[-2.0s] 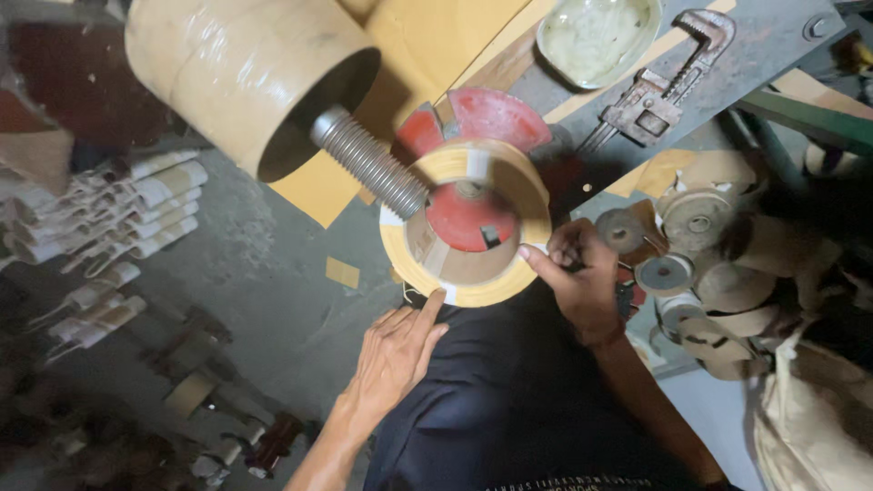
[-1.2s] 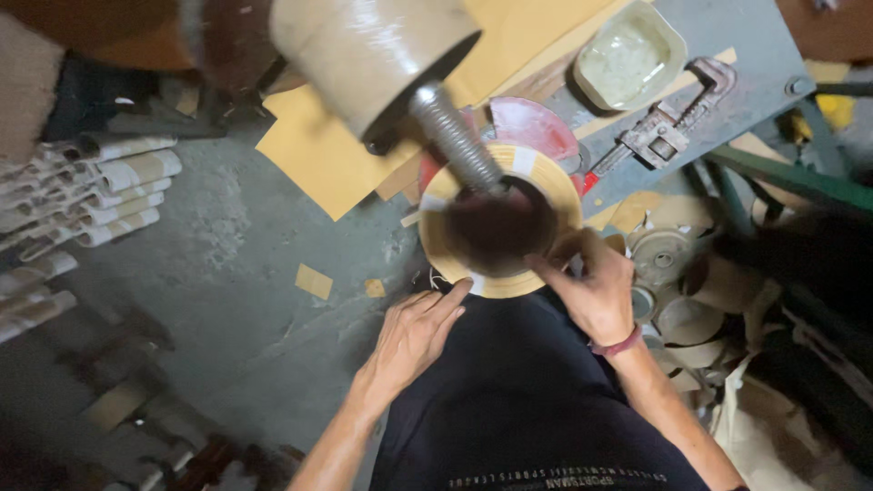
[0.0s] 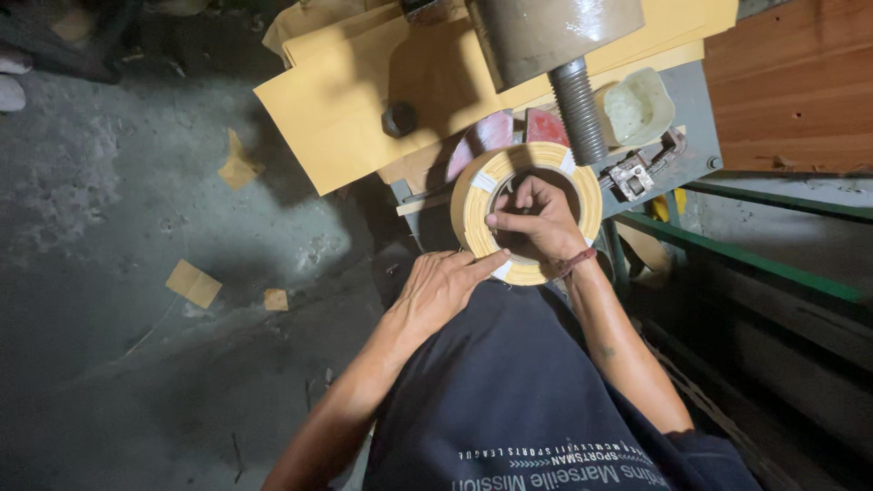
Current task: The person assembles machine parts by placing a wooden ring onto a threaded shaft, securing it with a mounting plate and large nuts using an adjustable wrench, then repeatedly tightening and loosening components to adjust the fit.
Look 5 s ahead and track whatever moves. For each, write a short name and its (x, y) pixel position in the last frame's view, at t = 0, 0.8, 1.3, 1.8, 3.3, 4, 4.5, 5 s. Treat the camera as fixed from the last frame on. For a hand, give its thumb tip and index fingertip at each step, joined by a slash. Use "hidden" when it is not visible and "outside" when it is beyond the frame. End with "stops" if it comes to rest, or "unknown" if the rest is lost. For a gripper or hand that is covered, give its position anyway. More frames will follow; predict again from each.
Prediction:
yellow paper-wrapped coil with white tape bands: (528, 214) (525, 215) (528, 217) (530, 212) (518, 203) (518, 203) (520, 203) (501, 200)
split brown cardboard ring: (532, 215) (529, 215) (532, 218) (536, 213) (361, 78) (413, 85) stops
left hand: (478, 274)/(506, 252) (485, 279)/(503, 252) (486, 280)/(503, 258) (488, 268)/(498, 255) (302, 74)/(293, 87) (472, 222)/(446, 164) (495, 215)/(482, 148) (450, 213)/(485, 205)
right hand: (493, 219)/(523, 207) (496, 213)/(519, 201) (487, 228)/(517, 205) (503, 232)/(535, 218) (631, 244)/(657, 257) (570, 243)/(617, 228) (556, 226)/(592, 221) (549, 225)/(589, 219)

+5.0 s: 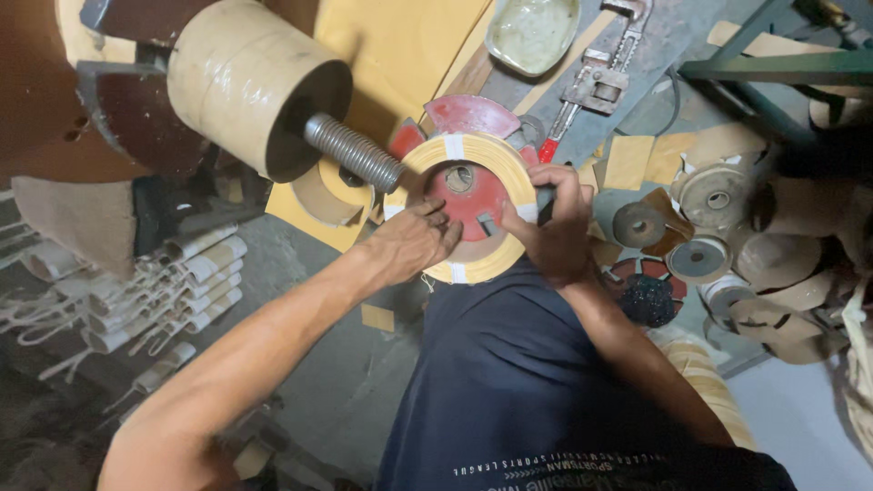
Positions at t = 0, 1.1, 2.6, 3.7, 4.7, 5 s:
yellow paper-wrapped coil with white tape bands: (461, 207) (436, 223) outside outside outside outside
left hand: (425, 249)/(454, 219) (415, 245)/(430, 233) (380, 423)/(396, 398) (501, 489)/(511, 442) (671, 445)/(684, 461) (785, 483)/(822, 466)
right hand: (505, 210)/(536, 181) (569, 260)/(626, 255) (459, 443)/(455, 395) (516, 428)/(529, 417) (654, 414)/(660, 433) (635, 391)/(654, 410)

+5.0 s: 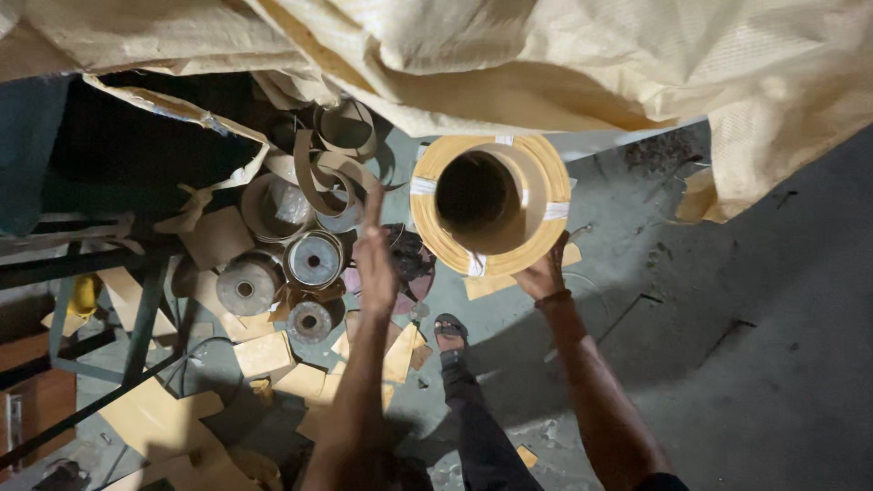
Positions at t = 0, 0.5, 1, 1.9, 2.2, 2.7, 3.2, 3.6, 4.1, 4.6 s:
yellow paper-wrapped coil with white tape bands: (490, 202) (469, 163) (779, 294) (779, 294) (779, 294) (779, 294) (779, 294) hidden hidden hidden
left hand: (392, 227)/(381, 182) (386, 182)/(406, 150) (458, 314)/(486, 294) (444, 443)/(454, 420) (396, 469)/(402, 467) (356, 481)/(346, 474) (407, 476)/(425, 445) (498, 448)/(511, 404) outside outside
right hand: (497, 253)/(513, 222) (502, 238)/(522, 211) (492, 322)/(504, 290) (467, 370)/(469, 345) (463, 382)/(472, 358) (493, 369)/(508, 354) (431, 461)/(421, 426) (456, 442)/(436, 405) (490, 390)/(473, 372) (450, 368)/(442, 346)

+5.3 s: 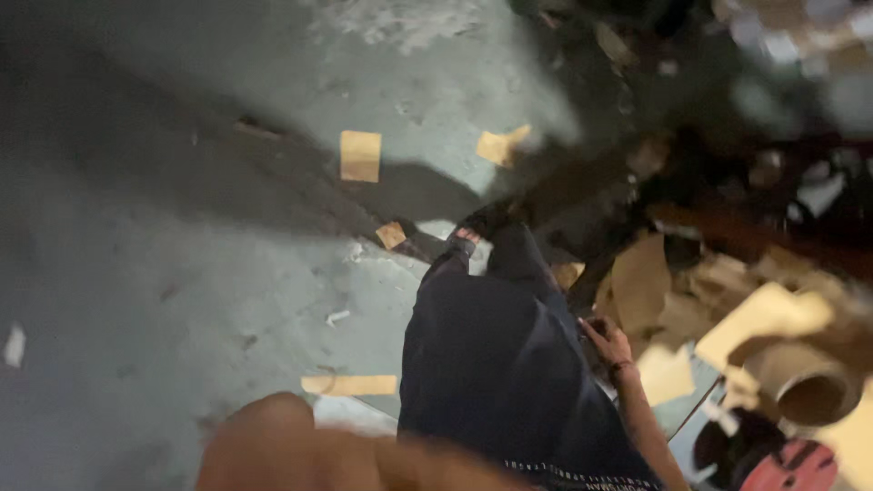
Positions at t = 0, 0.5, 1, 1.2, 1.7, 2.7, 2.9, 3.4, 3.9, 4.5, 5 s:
split brown cardboard ring: (805, 386) (805, 386) (805, 386) (805, 386) (805, 386) (805, 386) (805, 386) (805, 386) (805, 386) (805, 386) (698, 257)
left hand: (307, 446)/(383, 319) (372, 419)/(373, 424) (335, 386)/(341, 385) (350, 251)/(358, 251) outside (496, 76)/(503, 81) (472, 59)/(466, 62) (440, 153)/(439, 160) (637, 405)/(636, 396) (669, 309)/(677, 303) (711, 257)/(735, 250)
right hand: (577, 317)/(584, 319) (566, 296)/(571, 295) (547, 269)/(558, 260) (521, 231)/(533, 235) (438, 222)/(432, 242) (489, 258)/(480, 273) (480, 257)/(470, 272) (489, 320)/(483, 335) (673, 452)/(669, 451) (679, 382)/(687, 390) (806, 440)/(814, 450)

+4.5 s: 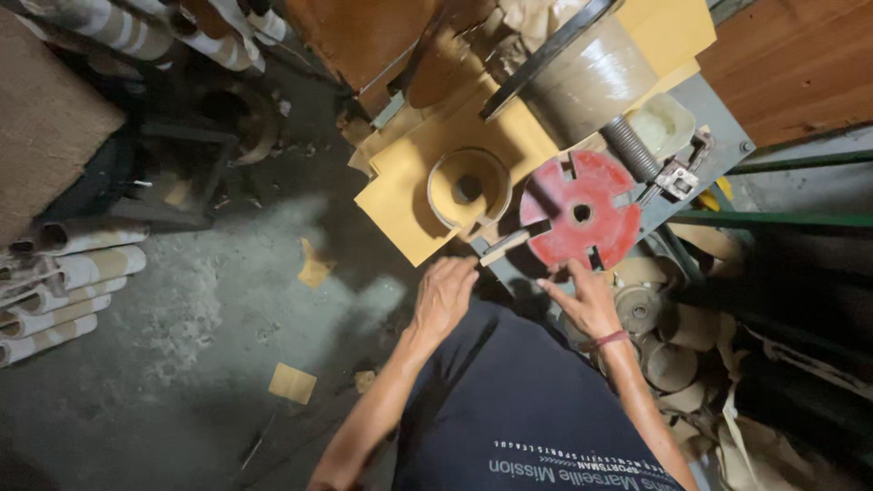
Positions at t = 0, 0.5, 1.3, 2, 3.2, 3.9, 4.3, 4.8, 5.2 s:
split brown cardboard ring: (469, 191) (451, 213) (492, 237) (609, 275) (616, 280) (622, 269) (565, 198) (573, 165) (561, 130)
left hand: (473, 274)/(474, 260) (443, 225)/(447, 203) (500, 264)/(496, 255) (567, 271)/(571, 250) (635, 311)/(603, 241) (624, 306)/(595, 235) (582, 261)/(543, 193) (596, 221)/(575, 133) (592, 193)/(575, 103)
right hand: (544, 283)/(558, 271) (628, 232)/(642, 224) (574, 278)/(582, 244) (686, 288)/(685, 230) (661, 288)/(605, 232) (664, 267)/(691, 236) (647, 163)/(640, 142) (643, 139)/(635, 119) (629, 117)/(619, 88)

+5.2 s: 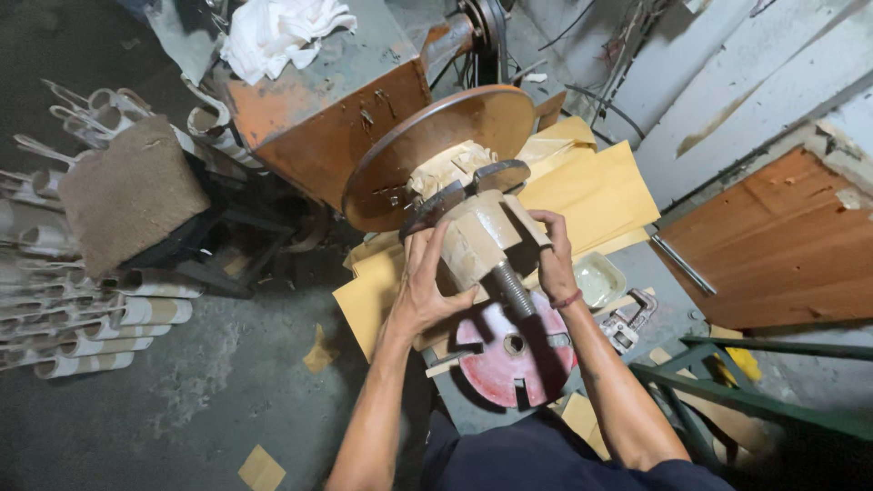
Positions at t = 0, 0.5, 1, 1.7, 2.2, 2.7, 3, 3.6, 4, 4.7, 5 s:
split brown cardboard ring: (491, 243) (494, 232) (492, 224) (492, 218) (487, 214) (484, 223) (489, 225) (481, 224) (473, 223) stops
winding spindle with large metal disc and threaded shaft: (454, 177) (454, 177) (454, 177) (454, 177) (466, 168) (483, 174) (462, 166) (459, 172) (464, 181) (448, 176) (445, 163)
left hand: (473, 292)/(446, 218) (476, 285)/(468, 226) (488, 268)/(476, 211) (505, 260)/(518, 215) (503, 243)/(511, 208) (509, 239)/(514, 199) (514, 242)/(519, 209) (501, 241)/(505, 201) (499, 243)/(503, 205) (496, 255)/(506, 210) (497, 258)/(505, 213)
right hand: (542, 239)/(535, 216) (530, 232)/(531, 208) (526, 241)/(518, 200) (519, 198)/(521, 190) (517, 137)/(536, 117) (526, 97)/(536, 140) (459, 84)/(489, 73) (462, 117)/(491, 92) (501, 99)/(520, 97) (539, 128)/(553, 119) (520, 172)/(530, 161)

